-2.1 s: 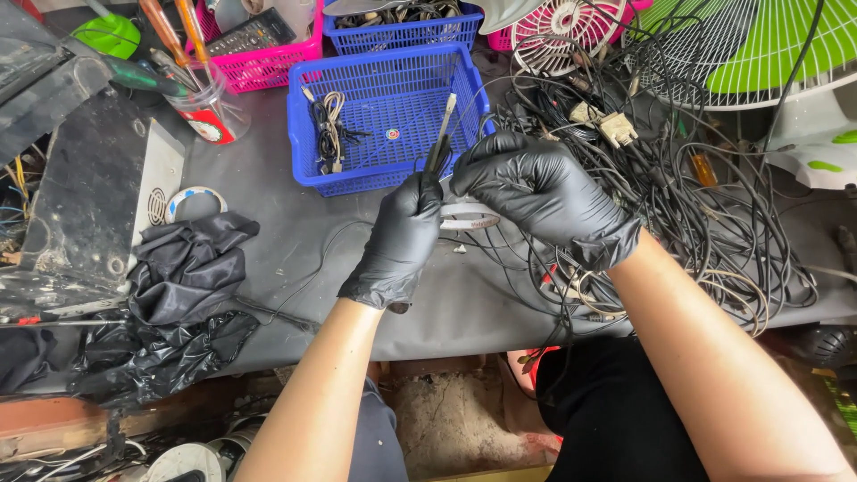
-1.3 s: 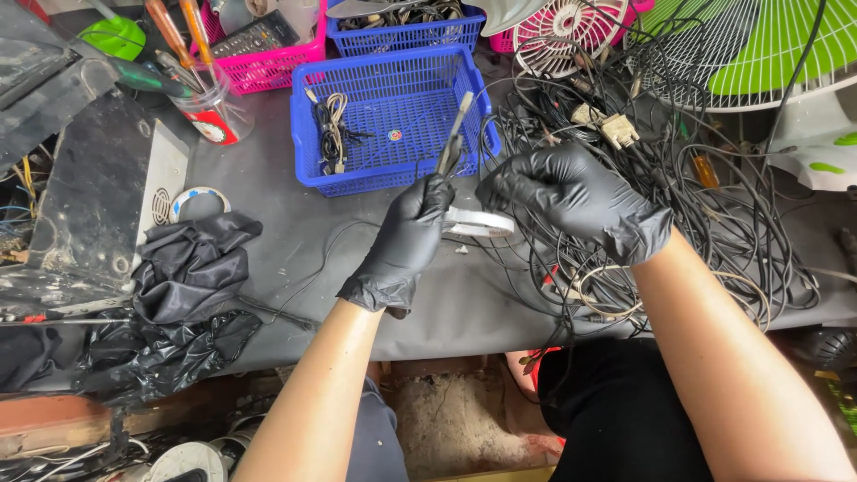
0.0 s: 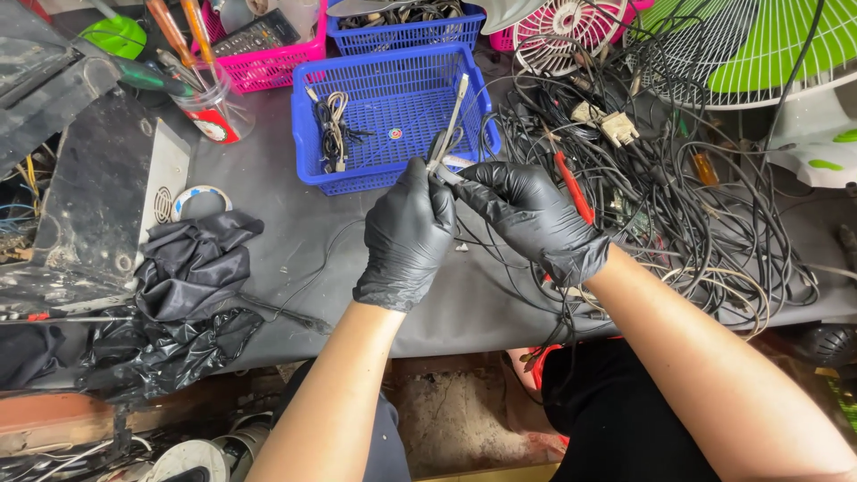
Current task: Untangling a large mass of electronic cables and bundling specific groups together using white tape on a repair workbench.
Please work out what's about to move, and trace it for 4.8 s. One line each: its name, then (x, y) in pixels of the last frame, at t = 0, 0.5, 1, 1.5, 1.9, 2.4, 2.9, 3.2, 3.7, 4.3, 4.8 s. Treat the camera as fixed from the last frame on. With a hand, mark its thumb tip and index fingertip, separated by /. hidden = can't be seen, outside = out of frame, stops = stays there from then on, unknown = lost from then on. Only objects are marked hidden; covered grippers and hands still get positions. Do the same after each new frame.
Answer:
folded grey USB cable: (435, 158) (438, 157) (425, 154) (415, 157) (415, 160) (429, 169) (435, 172) (445, 176) (492, 224) (488, 249) (487, 258)
white tape roll: (455, 169) (458, 168) (451, 170) (463, 156) (466, 150) (469, 134) (466, 142) (456, 147) (456, 190) (468, 199) (470, 200)
left hand: (436, 187)/(427, 176) (433, 175)/(423, 165) (422, 175)/(417, 171) (415, 176)/(431, 199) (401, 172)/(413, 211) (429, 172)/(416, 221) (436, 190)/(418, 222) (436, 191)/(425, 227) (479, 230)/(446, 257) (477, 256)/(470, 270) (473, 262)/(473, 281)
right hand: (452, 197)/(449, 172) (456, 193)/(453, 172) (465, 183)/(455, 190) (454, 183)/(447, 173) (447, 172)/(439, 168) (455, 177)/(446, 171) (460, 172)/(453, 170) (468, 186)/(466, 187) (487, 224)/(475, 203) (488, 227)/(475, 211) (475, 221)/(474, 214)

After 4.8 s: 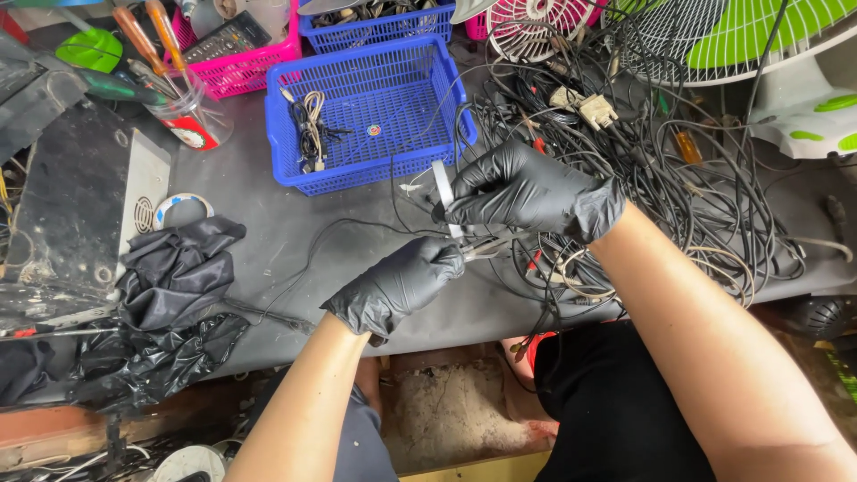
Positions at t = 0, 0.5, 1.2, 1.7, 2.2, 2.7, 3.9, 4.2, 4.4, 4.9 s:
folded grey USB cable: (471, 249) (442, 226) (403, 164) (408, 169) (418, 172) (413, 164) (396, 183) (389, 182) stops
white tape roll: (445, 191) (443, 172) (449, 184) (443, 173) (455, 161) (443, 151) (418, 144) (402, 133) (387, 132) (386, 121)
left hand: (457, 254)/(459, 273) (438, 224)/(433, 234) (393, 184)/(407, 182) (407, 186)/(402, 159) (403, 182)/(387, 155) (423, 189)/(406, 170) (416, 190)/(401, 176) (412, 185)/(396, 176) (403, 182)/(388, 175) (396, 181)/(380, 174)
right hand: (450, 212)/(449, 206) (444, 204)/(453, 202) (444, 200)/(436, 180) (422, 191)/(426, 159) (422, 180)/(436, 146) (420, 172)/(443, 142) (411, 163)/(419, 152) (391, 154)/(401, 161) (380, 156)/(394, 162) (372, 135)/(383, 133)

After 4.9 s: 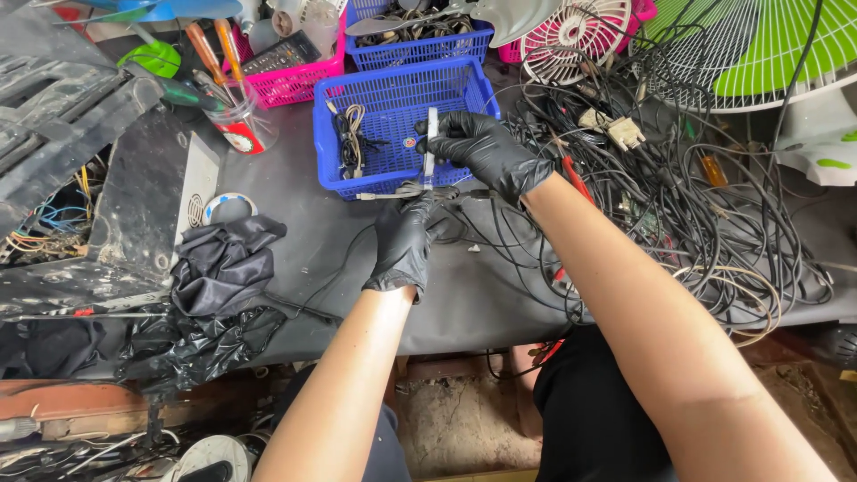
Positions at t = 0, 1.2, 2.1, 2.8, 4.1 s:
folded grey USB cable: (422, 193) (404, 185) (423, 195) stops
white tape roll: (431, 134) (426, 107) (417, 124) (416, 145) (416, 145)
red utility knife: (577, 179) (577, 179) (577, 179) (577, 179) (576, 199)
left hand: (433, 191)/(417, 183) (422, 198)/(401, 165) (439, 189)/(420, 186) (433, 192)/(416, 193) (431, 194)/(416, 192)
right hand: (418, 146)/(427, 145) (418, 131)/(428, 134) (406, 149)/(414, 142) (433, 159)/(436, 149) (575, 172)/(583, 170)

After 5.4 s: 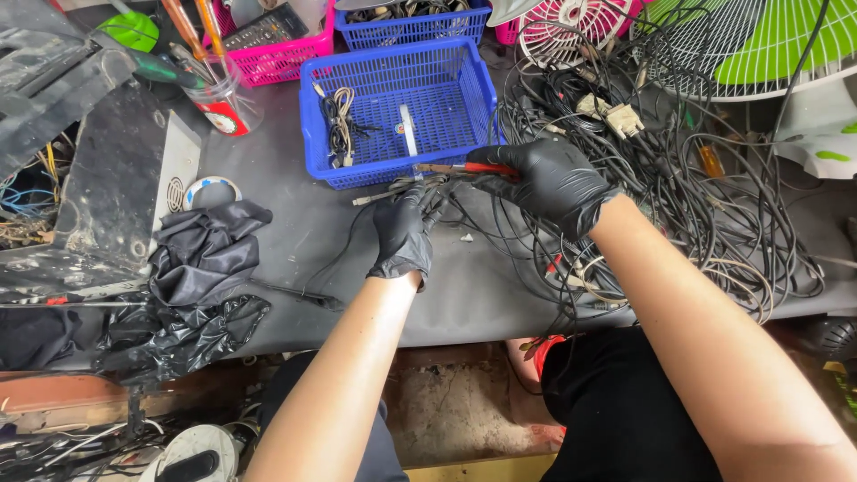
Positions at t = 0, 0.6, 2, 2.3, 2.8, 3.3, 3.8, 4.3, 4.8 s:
folded grey USB cable: (412, 187) (414, 187) (416, 180) (431, 178) (439, 173) (445, 159) (433, 175) (440, 173) (433, 179)
red utility knife: (485, 169) (481, 170) (568, 89) (544, 137) (577, 164) stops
left hand: (429, 180)/(410, 178) (430, 180)/(407, 177) (426, 182)/(411, 172) (446, 178)/(424, 163) (448, 178)/(425, 156) (448, 180)/(439, 164) (448, 167)/(433, 167) (418, 155)/(430, 170) (431, 162)/(431, 177)
right hand: (481, 182)/(478, 156) (479, 182)/(468, 162) (558, 103)/(561, 82) (552, 125)/(544, 105) (464, 193)/(458, 167) (474, 173)/(466, 160) (461, 189)/(457, 169) (450, 184)/(438, 168) (453, 187)/(438, 176)

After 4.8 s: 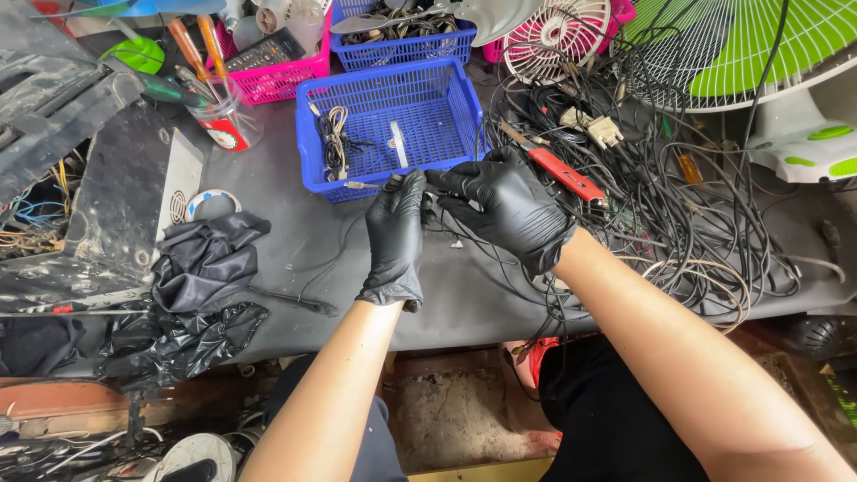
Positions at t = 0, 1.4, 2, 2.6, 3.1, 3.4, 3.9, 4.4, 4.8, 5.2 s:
folded grey USB cable: (422, 186) (441, 178) (440, 111) (346, 143) (332, 143) (327, 147) (325, 148) (337, 144) stops
left hand: (420, 171)/(421, 185) (446, 181)/(440, 177) (463, 205)/(456, 210) (474, 240)/(465, 247) (468, 247)/(461, 252) (411, 272)/(407, 274) (477, 248)/(472, 250) (484, 237)/(482, 234) (470, 205)/(460, 197) (462, 215)/(461, 207)
right hand: (440, 193)/(425, 183) (451, 180)/(443, 186) (426, 128)/(429, 135) (340, 133)/(344, 126) (323, 128)/(325, 128) (324, 151)/(331, 146) (321, 135)/(323, 155) (380, 92)/(354, 81) (525, 139)/(522, 128) (511, 188)/(511, 170)

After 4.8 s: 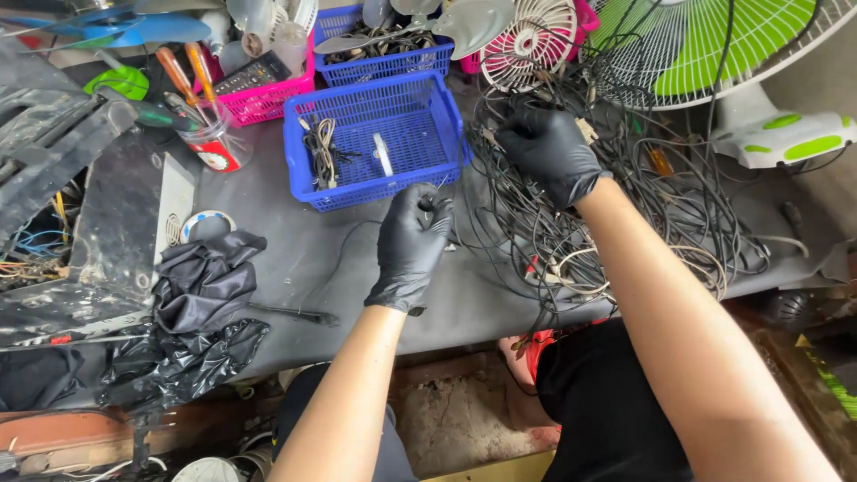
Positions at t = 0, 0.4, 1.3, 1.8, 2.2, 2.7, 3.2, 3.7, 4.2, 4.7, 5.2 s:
thin black cable: (462, 194) (464, 191) (466, 193) (512, 247) (501, 249) (492, 241) (476, 173) (513, 164) (479, 182) (472, 188) (453, 175)
left hand: (451, 208)/(440, 201) (444, 218)/(442, 211) (456, 212)/(455, 205) (439, 237)/(439, 233) (447, 265)/(441, 270) (449, 221)/(452, 223) (441, 223)/(445, 216) (449, 239)/(455, 231) (459, 218)/(470, 213) (469, 225)/(472, 215) (451, 203)/(441, 192)
right hand: (499, 141)/(496, 131) (490, 189)/(489, 172) (475, 192)/(464, 184) (638, 66)/(630, 62) (703, 87)/(703, 56) (585, 131)/(555, 126) (528, 133)/(520, 135) (649, 67)/(640, 61) (497, 172)/(473, 148) (479, 181)/(476, 176) (470, 188)/(462, 183)

